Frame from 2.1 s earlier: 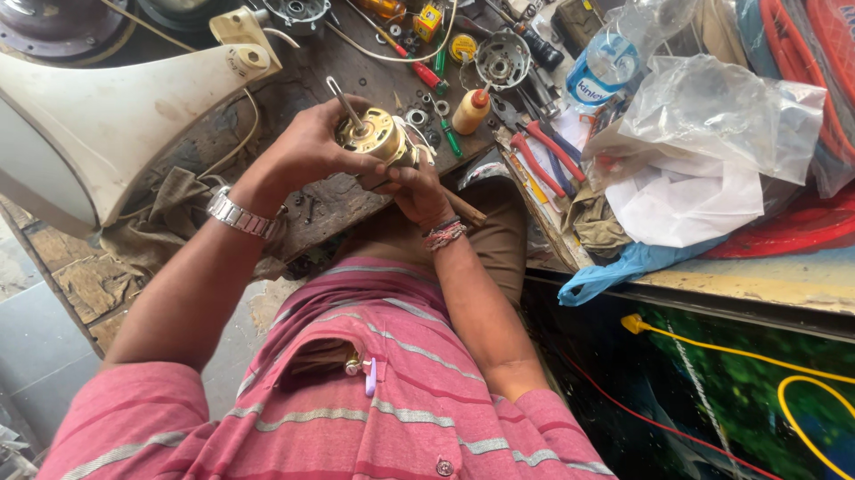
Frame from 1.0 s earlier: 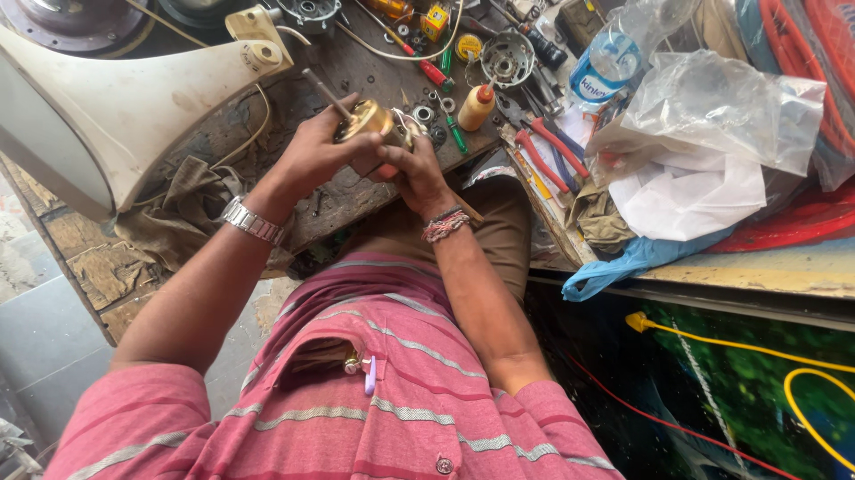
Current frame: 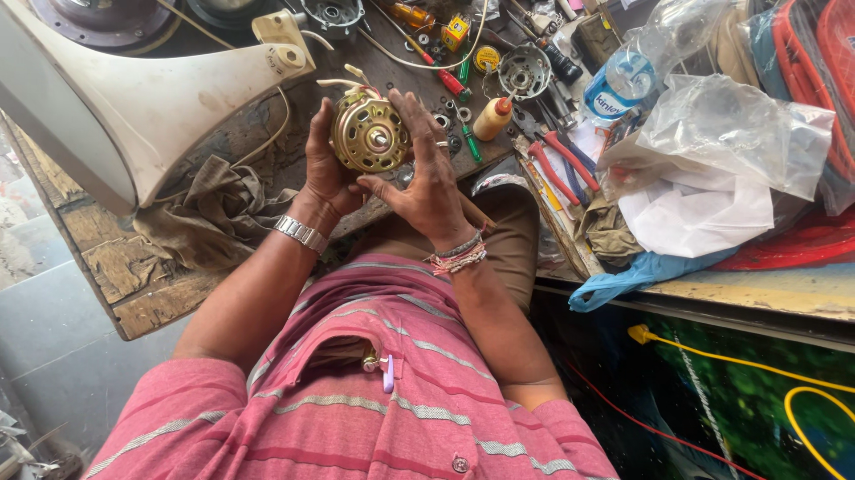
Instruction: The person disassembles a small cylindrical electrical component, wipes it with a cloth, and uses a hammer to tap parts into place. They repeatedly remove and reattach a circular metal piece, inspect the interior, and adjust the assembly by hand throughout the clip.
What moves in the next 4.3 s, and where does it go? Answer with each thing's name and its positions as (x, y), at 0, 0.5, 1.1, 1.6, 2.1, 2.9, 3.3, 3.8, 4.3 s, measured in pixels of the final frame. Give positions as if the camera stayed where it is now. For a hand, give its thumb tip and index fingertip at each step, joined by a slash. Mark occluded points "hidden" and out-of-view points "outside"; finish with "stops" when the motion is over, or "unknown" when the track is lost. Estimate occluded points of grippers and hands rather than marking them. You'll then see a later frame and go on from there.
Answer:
brass cylindrical fan motor: (370, 133) (374, 137) (375, 134) (375, 133) (374, 139) (392, 137) stops
left hand: (320, 99)/(374, 93) (329, 101)/(380, 98) (330, 102)/(384, 97) (325, 103)/(382, 97) (321, 98)/(389, 109) (397, 167)/(366, 111) (383, 149)/(374, 109) (371, 140)/(374, 106) (380, 142)/(373, 104)
right hand: (359, 183)/(405, 97) (357, 177)/(393, 97) (354, 168)/(398, 95) (355, 173)/(405, 96) (402, 161)/(418, 98) (425, 144)/(426, 115) (419, 155)/(433, 101) (406, 150)/(427, 94) (413, 151)/(431, 94)

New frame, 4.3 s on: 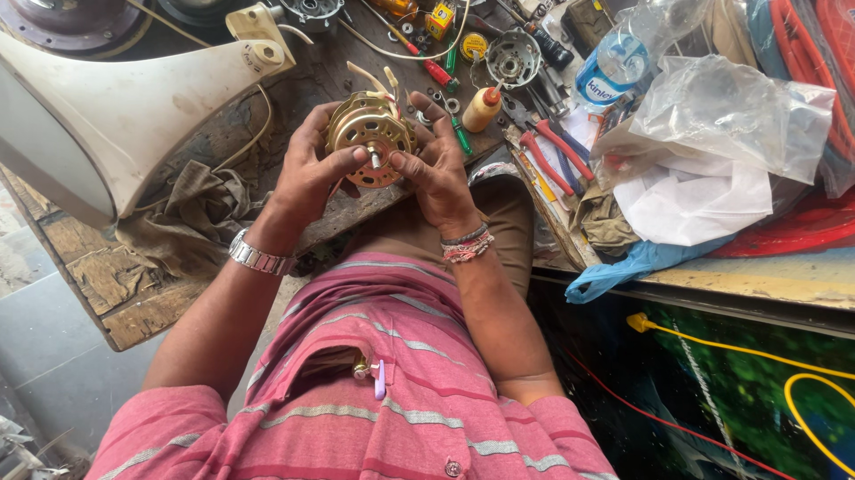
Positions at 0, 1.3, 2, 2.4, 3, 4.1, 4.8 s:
brass cylindrical fan motor: (370, 140) (339, 126) (339, 126) (313, 122) (337, 127) (356, 135) (314, 117)
left hand: (362, 150)/(355, 108) (274, 117)/(362, 118) (273, 121)/(370, 112) (245, 127)/(337, 104) (269, 128)/(330, 80) (286, 120)/(368, 102) (250, 109)/(331, 82)
right hand: (398, 157)/(415, 96) (410, 155)/(406, 134) (407, 145)/(407, 126) (430, 205)/(447, 178) (410, 160)/(415, 119) (419, 152)/(408, 147) (423, 187)/(453, 148)

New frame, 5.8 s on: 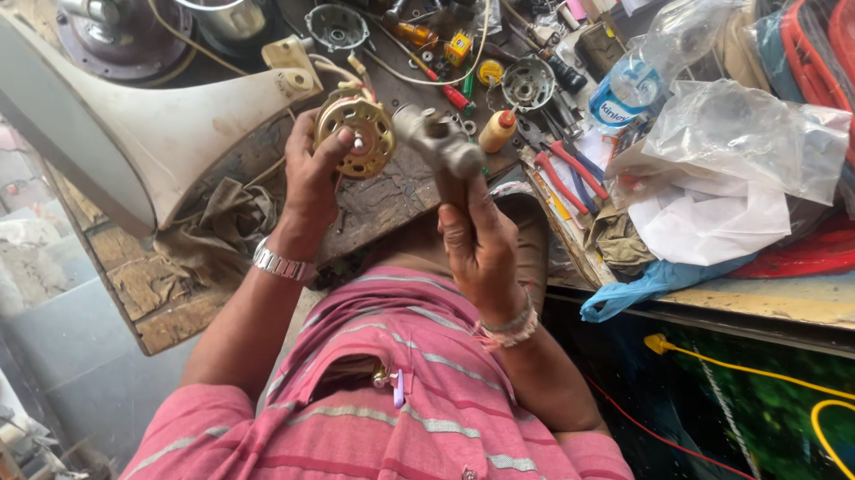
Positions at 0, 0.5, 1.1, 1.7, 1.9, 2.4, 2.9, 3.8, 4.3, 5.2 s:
brass cylindrical fan motor: (354, 135) (344, 137) (357, 145) (364, 148) (363, 147) (363, 148) (370, 150) (374, 156) (387, 167) (366, 167)
wooden-handled ball-peen hammer: (452, 180) (430, 205) (425, 189) stops
left hand: (341, 135)/(341, 110) (303, 124)/(357, 111) (298, 126)/(384, 131) (303, 125)/(378, 121) (304, 126)/(379, 127) (305, 121)/(392, 130) (313, 120)/(387, 120) (307, 130)/(385, 117) (333, 142)/(393, 124) (330, 149)/(367, 140)
right hand: (435, 204)/(457, 153) (435, 228)/(434, 197) (423, 174)/(435, 176) (455, 165)/(446, 202) (455, 183)/(438, 194) (449, 184)/(438, 191) (444, 189)/(444, 200) (457, 175)/(456, 208) (430, 203)/(429, 189) (418, 216)/(440, 178)

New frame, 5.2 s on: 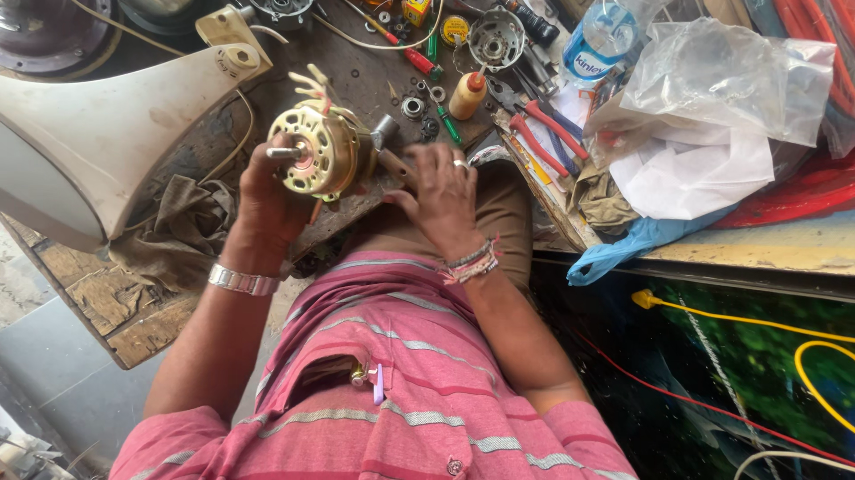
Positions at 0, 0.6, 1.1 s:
brass cylindrical fan motor: (325, 151) (336, 117) (355, 128)
wooden-handled ball-peen hammer: (398, 168) (430, 187) (565, 141)
left hand: (280, 135)/(324, 119) (358, 138)/(309, 88) (371, 160)/(331, 96)
right hand: (392, 196)/(411, 153) (447, 216)/(447, 185) (562, 178)/(582, 146)

